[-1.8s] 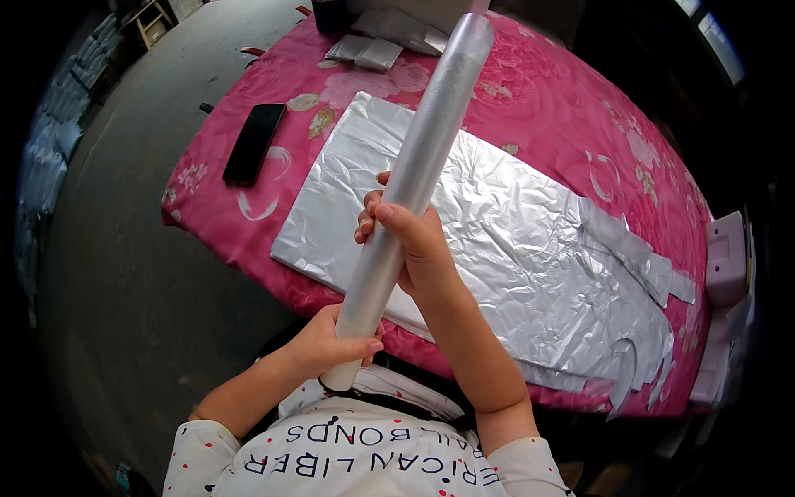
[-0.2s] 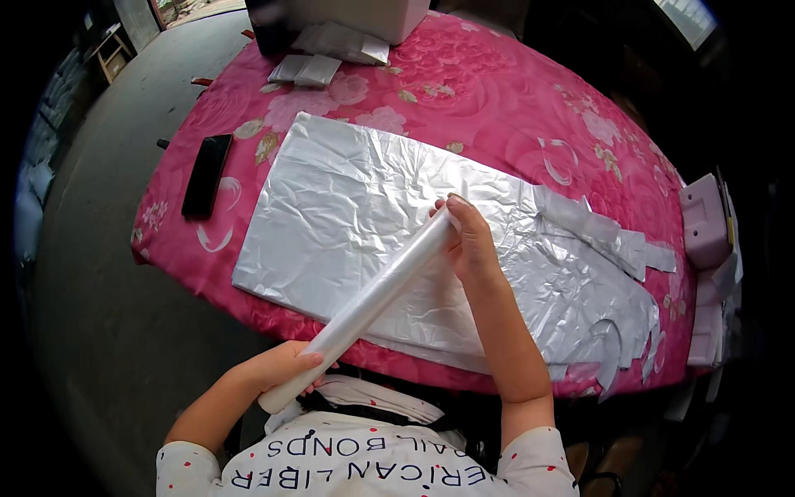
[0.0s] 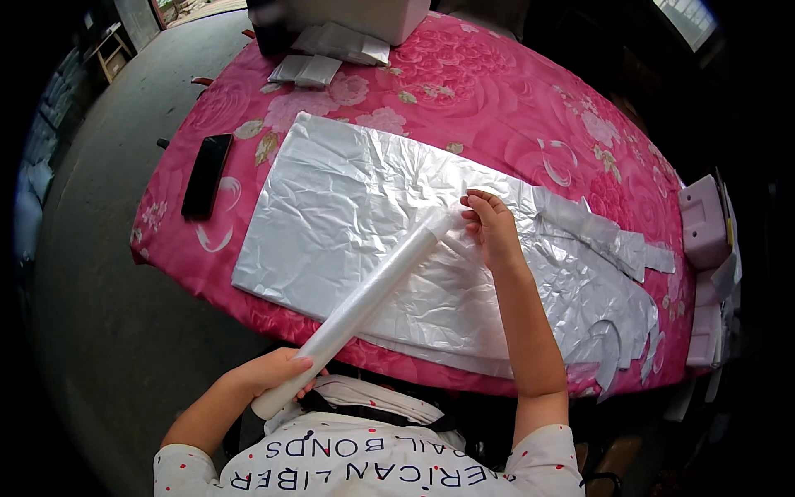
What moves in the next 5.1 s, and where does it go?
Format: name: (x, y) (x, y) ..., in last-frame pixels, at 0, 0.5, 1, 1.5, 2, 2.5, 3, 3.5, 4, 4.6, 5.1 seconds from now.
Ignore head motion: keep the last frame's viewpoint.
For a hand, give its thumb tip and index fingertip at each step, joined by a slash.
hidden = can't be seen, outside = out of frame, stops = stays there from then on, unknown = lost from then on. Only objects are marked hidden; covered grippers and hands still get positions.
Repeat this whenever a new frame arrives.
white plastic tube: (360, 308) (358, 313) (328, 352) (399, 295) (405, 284) (504, 235) (429, 268) (428, 179) stops
translucent plastic bag: (375, 293) (369, 301) (479, 250) (422, 263) (419, 257) (417, 259) (411, 247) (406, 265) (407, 277) (417, 242) (419, 244)
left hand: (314, 360)/(324, 374) (318, 369)/(320, 374) (272, 397)/(282, 388) (366, 302)/(377, 266) (397, 378)/(413, 319) (402, 381)/(418, 326) (379, 367)/(412, 340) (364, 373)/(400, 351) (378, 346)/(406, 325) (396, 283)/(394, 235) (409, 308)/(410, 259)
right hand: (470, 196)/(466, 192) (430, 226)/(432, 234) (543, 196)/(541, 202) (471, 191)/(469, 196) (462, 195)/(470, 178) (512, 270)/(519, 233) (459, 287)/(445, 255) (445, 237)/(424, 207) (422, 321)/(404, 296) (428, 270)/(427, 281) (426, 279)/(436, 244)

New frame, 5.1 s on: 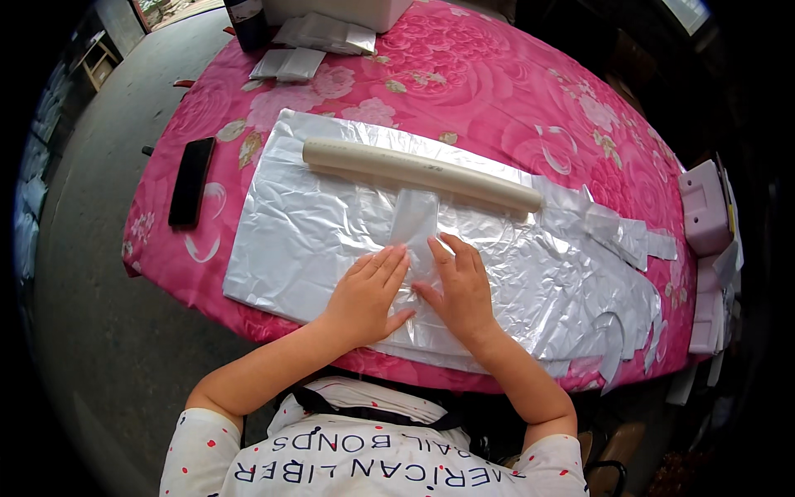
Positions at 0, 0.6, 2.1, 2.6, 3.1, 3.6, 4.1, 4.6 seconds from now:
translucent plastic bag: (414, 242) (417, 251) (428, 245) (427, 251) (360, 280) (326, 311) (307, 70) (320, 64)
left hand: (406, 310)/(405, 258) (389, 290)/(407, 267) (445, 292)/(429, 227) (442, 297)/(416, 224) (321, 360)/(333, 352) (326, 327)/(327, 312) (297, 71)/(291, 63) (304, 113)/(308, 92)
right hand: (423, 279)/(432, 242) (434, 280)/(416, 252) (434, 258)/(436, 271) (449, 282)/(460, 275) (332, 299)/(326, 263) (348, 311)/(344, 302) (398, 327)/(391, 299) (464, 230)/(469, 195)

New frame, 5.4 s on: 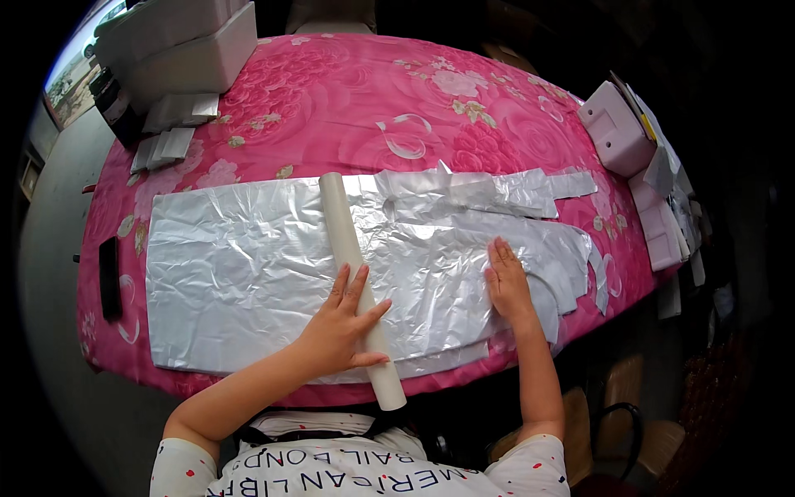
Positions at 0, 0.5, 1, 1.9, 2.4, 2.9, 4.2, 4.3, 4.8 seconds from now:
white plastic tube: (359, 292) (372, 294) (363, 292) (380, 303) (372, 301) stops
translucent plastic bag: (385, 273) (384, 263) (307, 306) (292, 274) (293, 272) (300, 265) (275, 262) (249, 285) (257, 260)
left hand: (387, 360)/(387, 305) (400, 360)/(403, 312) (260, 312)/(263, 306) (368, 319)/(364, 276) (368, 318)/(361, 275) (370, 320)/(363, 276) (370, 321)/(364, 278) (371, 321)/(363, 279) (367, 307)/(362, 270)
right hand: (489, 271)/(492, 247) (533, 274)/(543, 274) (363, 402)/(372, 375) (391, 396)/(411, 391) (380, 197)/(367, 206) (544, 159)/(534, 148) (300, 168)/(312, 135) (219, 226)/(226, 188) (234, 321)/(218, 283)

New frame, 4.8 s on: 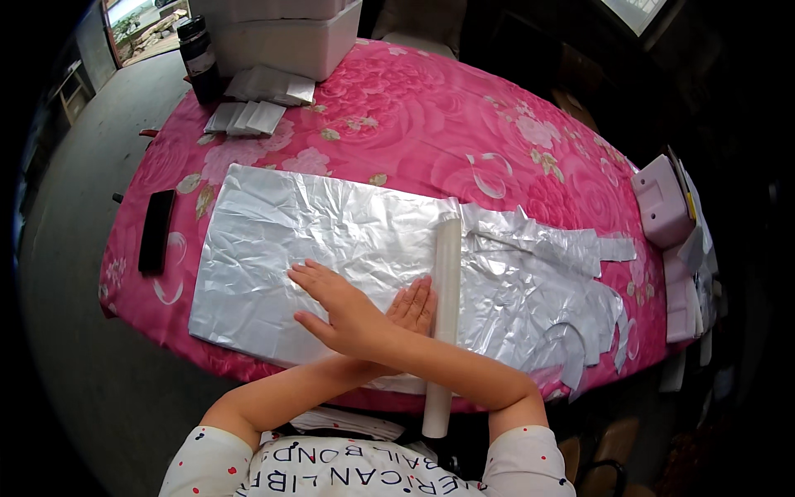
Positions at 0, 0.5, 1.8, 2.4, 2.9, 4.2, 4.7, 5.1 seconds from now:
white plastic tube: (445, 326) (440, 324) (223, 274) (261, 273) (274, 273) (289, 348) (281, 351) (293, 350)
translucent plastic bag: (333, 258) (322, 267) (225, 252) (260, 236) (274, 242) (298, 327) (286, 328) (296, 332)
left hand: (426, 325)/(430, 289) (403, 200)/(422, 219) (232, 386)/(191, 343) (273, 400)/(272, 377) (287, 395)/(287, 381) (259, 396)/(279, 410) (243, 394)/(276, 415) (272, 411)/(271, 406)
right hand: (299, 315)/(290, 273) (445, 341)/(443, 307) (183, 292)/(173, 259) (231, 249)/(253, 226) (241, 278)/(254, 249) (370, 229)/(364, 228) (334, 254)/(329, 251) (343, 269)/(339, 264)

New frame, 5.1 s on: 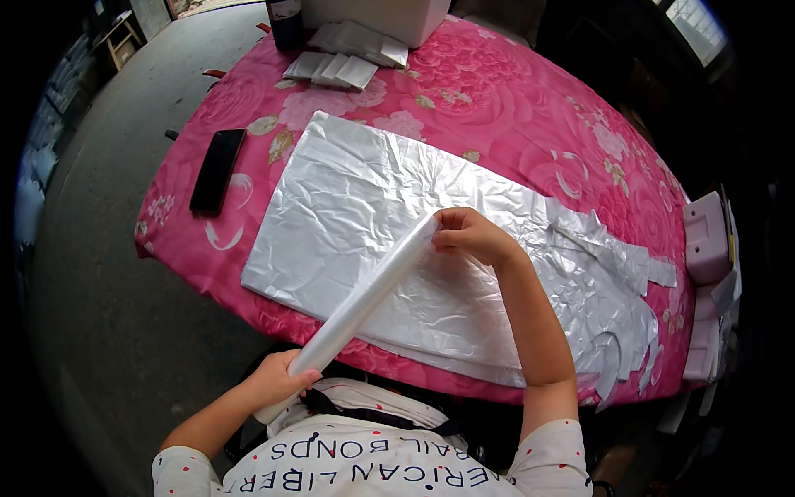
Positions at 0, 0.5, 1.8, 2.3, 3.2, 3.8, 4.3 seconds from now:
white plastic tube: (352, 314) (350, 318) (349, 328) (318, 377) (428, 268) (542, 247) (432, 234)
translucent plastic bag: (366, 296) (363, 301) (368, 303) (481, 255) (441, 239) (428, 258) (421, 277)
left hand: (319, 375)/(316, 370) (320, 378)/(315, 370) (318, 385)/(312, 372) (265, 407)/(275, 397) (394, 375)/(420, 320) (405, 381)/(429, 328) (396, 367)/(427, 346)
right hand: (430, 239)/(425, 233) (428, 225)/(428, 239) (426, 233)/(430, 241) (552, 198)/(550, 205) (477, 184)/(482, 178) (543, 273)/(554, 243) (456, 252)/(447, 220)

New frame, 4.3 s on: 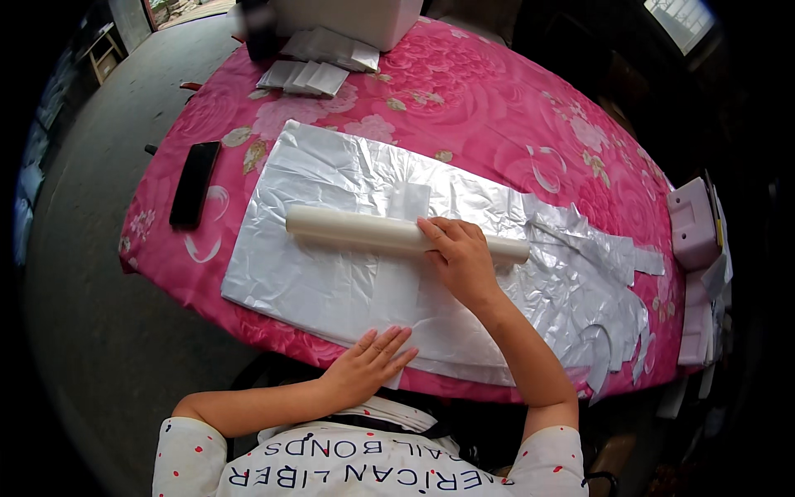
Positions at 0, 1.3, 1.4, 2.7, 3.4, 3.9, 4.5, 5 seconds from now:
white plastic tube: (407, 236) (410, 194) stops
translucent plastic bag: (400, 280) (401, 255) (404, 254) (403, 287) (401, 264) (408, 265) (385, 249) (314, 348)
left hand: (380, 371)/(410, 348) (382, 298)/(374, 254) (383, 296)/(373, 248) (380, 325)/(400, 310) (387, 275)/(369, 234) (427, 305)/(405, 237) (328, 353)/(346, 353) (298, 347)/(294, 339)
right hand: (433, 253)/(421, 221) (412, 282)/(413, 292) (412, 280)/(414, 293) (421, 319)/(407, 306) (415, 266)/(418, 279) (412, 277)/(420, 285) (354, 279)/(361, 229) (311, 334)/(312, 324)

